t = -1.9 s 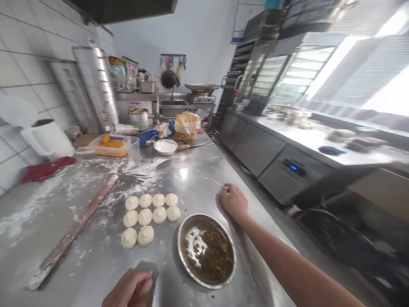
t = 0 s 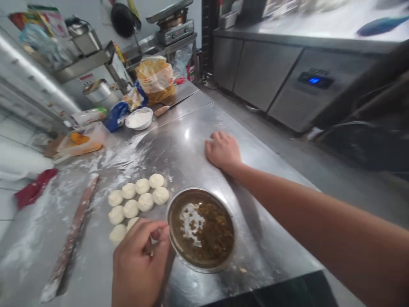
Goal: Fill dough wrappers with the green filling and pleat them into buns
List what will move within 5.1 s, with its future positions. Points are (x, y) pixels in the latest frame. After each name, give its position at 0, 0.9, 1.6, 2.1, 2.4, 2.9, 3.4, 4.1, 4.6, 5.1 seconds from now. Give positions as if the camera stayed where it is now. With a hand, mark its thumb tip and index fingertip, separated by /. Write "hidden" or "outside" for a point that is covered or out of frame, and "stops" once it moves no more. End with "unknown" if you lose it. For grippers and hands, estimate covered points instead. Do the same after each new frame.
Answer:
flat metal filling spatula: (152, 248) (92, 234) (85, 239) (139, 273) (216, 286) (225, 269) (181, 256) (98, 211) (93, 208) (72, 221)
left hand: (162, 229)/(162, 227) (106, 232)/(103, 233) (101, 234)/(102, 232) (153, 251)/(151, 244) (203, 261)/(212, 257) (208, 251)/(218, 249) (173, 237)/(179, 236) (107, 213)/(106, 214) (109, 211)/(106, 213) (92, 219)/(94, 215)

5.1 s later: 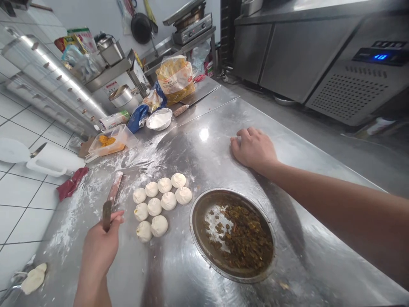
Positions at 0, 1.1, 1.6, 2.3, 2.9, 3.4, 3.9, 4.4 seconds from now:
flat metal filling spatula: (107, 215) (278, 291) (260, 282) (127, 190) (131, 191) (134, 186) (131, 187) (127, 188)
left hand: (123, 215)/(124, 212) (254, 265)/(268, 265) (245, 260)/(255, 263) (135, 195)/(134, 195) stops

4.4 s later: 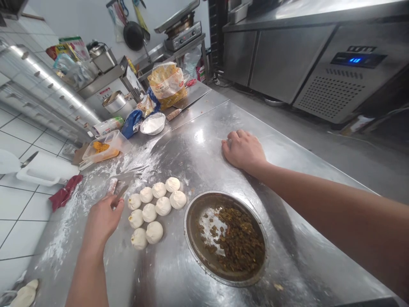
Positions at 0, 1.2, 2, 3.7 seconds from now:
flat metal filling spatula: (120, 194) (134, 183) (134, 182) hidden
left hand: (123, 199)/(124, 200) (138, 191)/(138, 192) (142, 190)/(139, 191) unknown

